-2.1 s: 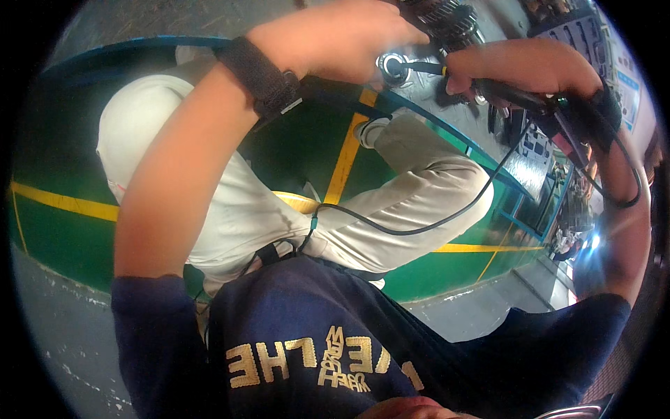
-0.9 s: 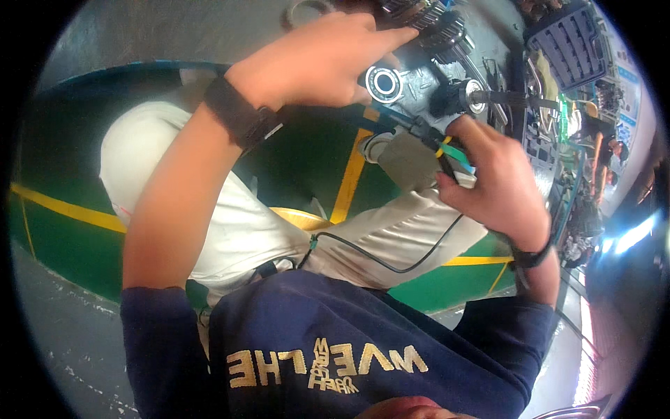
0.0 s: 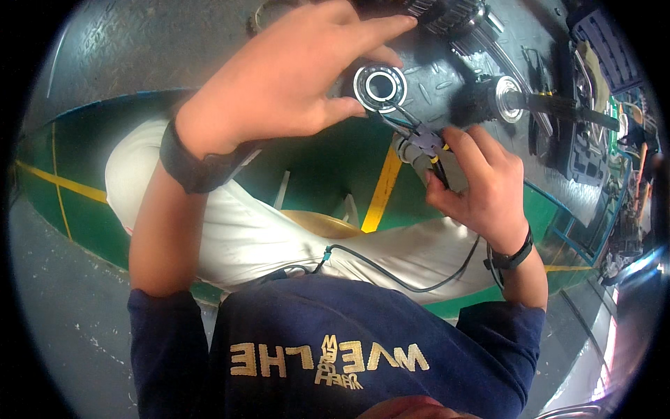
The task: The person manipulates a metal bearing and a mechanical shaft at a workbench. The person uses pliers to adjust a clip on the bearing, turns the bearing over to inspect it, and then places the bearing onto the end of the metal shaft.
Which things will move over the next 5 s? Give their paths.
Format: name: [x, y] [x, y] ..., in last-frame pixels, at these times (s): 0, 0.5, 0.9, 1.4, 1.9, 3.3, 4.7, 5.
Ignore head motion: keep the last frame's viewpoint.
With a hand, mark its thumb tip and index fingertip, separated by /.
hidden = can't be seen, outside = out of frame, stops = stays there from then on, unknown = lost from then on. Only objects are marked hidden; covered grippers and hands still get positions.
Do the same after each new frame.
steel ball bearing: [380, 87] [381, 86] [380, 91] [380, 91] [378, 90] [384, 9] [521, 7] [516, 41]
black and yellow circlip pliers: [431, 150] [440, 148] [440, 146] [438, 149] [466, 154] [486, 130] [500, 175] [484, 153]
black bearing seal ring: [380, 87] [380, 87] [380, 89] [380, 88] [428, 75] [419, 76] stops
left hand: [360, 100]/[409, 15] [366, 102]/[415, 24] [368, 107]/[424, 40] [364, 113]/[426, 47] [364, 112]/[416, 40] outside unknown
right hand: [438, 174]/[444, 139] [438, 184]/[449, 143] [450, 185]/[439, 158] [451, 174]/[441, 179] [493, 181]/[468, 188] [498, 128]/[457, 140] [450, 226]/[502, 159] [451, 198]/[504, 134]

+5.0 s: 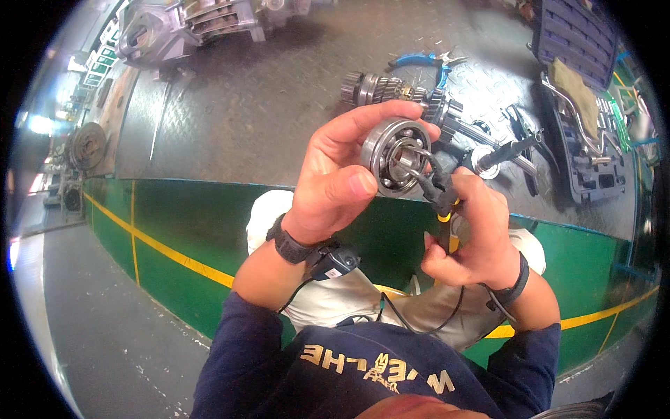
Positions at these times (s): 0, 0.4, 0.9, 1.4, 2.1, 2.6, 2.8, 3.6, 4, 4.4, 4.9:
steel ball bearing: [398, 157] [399, 162] [396, 159] [406, 158] [391, 159] [392, 169] [409, 203] [408, 186] [429, 187] [427, 187] [409, 204]
black and yellow circlip pliers: [445, 204] [444, 202] [449, 209] [460, 206] [441, 198] [441, 203] [460, 194] [467, 215] [471, 227] [474, 228] [455, 241]
left hand: [367, 183]/[405, 101] [380, 193]/[405, 109] [409, 212]/[403, 113] [408, 213]/[398, 113] [353, 143]/[410, 126] [380, 135]/[414, 149] [430, 269]/[407, 151] [426, 213]/[405, 141] [425, 242]/[408, 135] [427, 243]/[421, 141] [398, 258]/[418, 164]
right hand: [438, 237]/[445, 190] [430, 240]/[433, 186] [438, 257]/[427, 192] [442, 266]/[426, 200] [441, 240]/[439, 177] [447, 234]/[441, 177] [432, 263]/[424, 205] [509, 246]/[442, 262] [519, 257]/[444, 267] [518, 255]/[442, 269] [516, 252]/[437, 281]

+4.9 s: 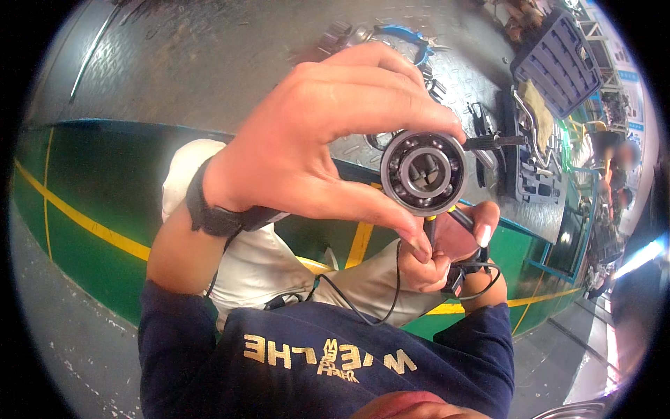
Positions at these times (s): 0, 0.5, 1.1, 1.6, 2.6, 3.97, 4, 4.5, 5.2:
steel ball bearing: [423, 171] [443, 153] [440, 132] [400, 114] [329, 177] [334, 172] stops
black and yellow circlip pliers: [442, 218] [460, 206] [456, 211] [462, 157] [385, 200] [386, 195] [386, 195] [395, 192] [468, 156]
left hand: [394, 231]/[444, 130] [414, 208]/[448, 106] [418, 187]/[439, 85] [406, 186]/[399, 72] [334, 198]/[338, 146] [340, 195]/[343, 138] [340, 196]/[343, 138] [340, 193]/[349, 133] [342, 198]/[346, 115]
right hand: [500, 236]/[423, 259] [498, 248]/[424, 242] [496, 250]/[416, 229] [498, 215]/[427, 165] [406, 230]/[395, 179] [406, 235]/[394, 175] [407, 235]/[394, 175] [413, 238]/[403, 174] [528, 237]/[417, 128]

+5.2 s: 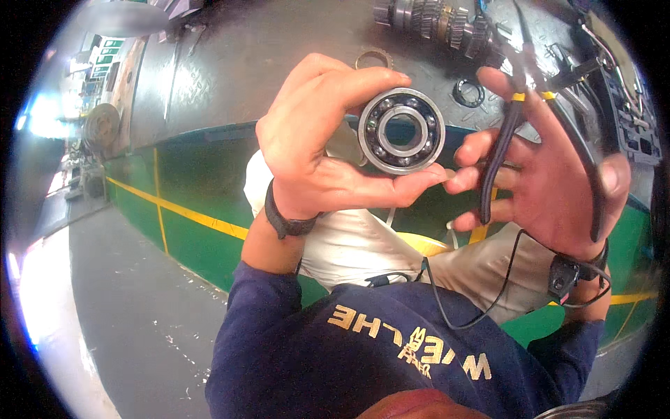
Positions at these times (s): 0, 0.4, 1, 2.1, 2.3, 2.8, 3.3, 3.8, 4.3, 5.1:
steel ball bearing: [401, 130] [388, 134] [397, 126] [396, 129] [398, 129] [393, 135] [402, 129] [409, 134] [407, 131] [409, 117]
black and yellow circlip pliers: [532, 92] [528, 90] [505, 145] [495, 150] [494, 152] [494, 161] [502, 155] [506, 164] [508, 168] [512, 158]
left hand: [420, 160]/[392, 77] [410, 156]/[369, 83] [416, 151]/[386, 74] [417, 153]/[391, 78] [419, 155]/[393, 82] [419, 160]/[380, 83] [425, 167]/[392, 74] [435, 237]/[412, 88] [433, 245]/[409, 85] [438, 206]/[400, 72]
right hand: [612, 182]/[482, 79] [558, 210]/[472, 81] [541, 184]/[498, 118] [539, 181]/[497, 116] [540, 179]/[499, 115] [535, 183]/[505, 128] [540, 183]/[511, 123] [545, 184]/[517, 118] [548, 191]/[524, 124] [554, 179]/[533, 114]

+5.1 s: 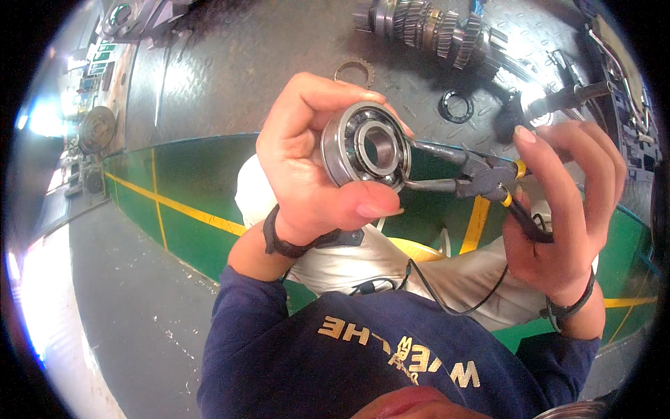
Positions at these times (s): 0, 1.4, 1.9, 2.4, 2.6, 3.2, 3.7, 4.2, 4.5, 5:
steel ball bearing: [367, 149] [364, 167] [374, 170] [376, 166] [376, 177] [388, 173] [374, 149] [336, 131] [344, 128] [362, 105]
black and yellow circlip pliers: [497, 181] [454, 185] [458, 180] [469, 178] [471, 191] [479, 188] [468, 180] [493, 143] [493, 135] [499, 126]
black bearing seal ring: [455, 107] [455, 107] [455, 107] [455, 107] [455, 107] [455, 107] [455, 107] [455, 107] [455, 107] [453, 82]
left hand: [393, 251]/[365, 91] [321, 120]/[390, 139] [336, 113]/[401, 150] [345, 104]/[406, 152] [345, 118]/[404, 160] [340, 117]/[416, 158] [324, 86]/[401, 136] [285, 83]/[368, 119] [294, 80]/[374, 111] [305, 79]/[375, 74]
right hand: [545, 203]/[524, 136] [493, 215]/[468, 150] [500, 222]/[467, 149] [509, 208]/[480, 138] [509, 203]/[484, 138] [488, 191]/[483, 138] [503, 230]/[467, 152] [531, 185]/[519, 130] [520, 178]/[517, 124] [512, 162]/[510, 129]

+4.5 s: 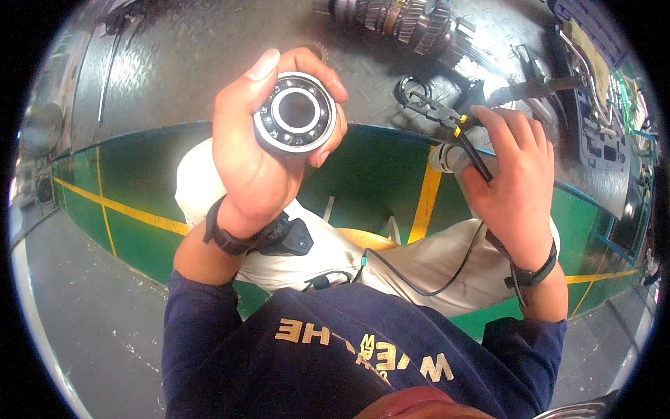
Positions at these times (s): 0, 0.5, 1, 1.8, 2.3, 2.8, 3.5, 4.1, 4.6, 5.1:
steel ball bearing: [295, 112] [314, 88] [357, 99] [372, 102] [373, 102] [371, 102] [376, 105] [376, 105] [376, 105] [372, 101]
black and yellow circlip pliers: [452, 122] [459, 113] [459, 108] [417, 125] [412, 123] [410, 124] [518, 144] [446, 105] [440, 111] [421, 119]
black bearing seal ring: [412, 91] [414, 67] [425, 59] [368, 98] [368, 99] [366, 100] [496, 44] [415, 68] [400, 80] [374, 87]
left hand: [243, 56]/[331, 92] [255, 56]/[333, 54] [368, 128]/[355, 73] [372, 127]/[366, 79] [365, 128]/[363, 79] [365, 126]/[362, 80] [360, 130]/[345, 58] [372, 145]/[354, 69] [373, 135]/[364, 74] [357, 124]/[356, 67]
right hand: [479, 165]/[478, 111] [473, 149]/[470, 117] [470, 147]/[452, 131] [443, 160]/[438, 133] [439, 154]/[435, 124] [436, 155]/[432, 126] [550, 156]/[499, 186] [460, 130]/[445, 125] [451, 136]/[448, 130] [437, 150]/[437, 130]

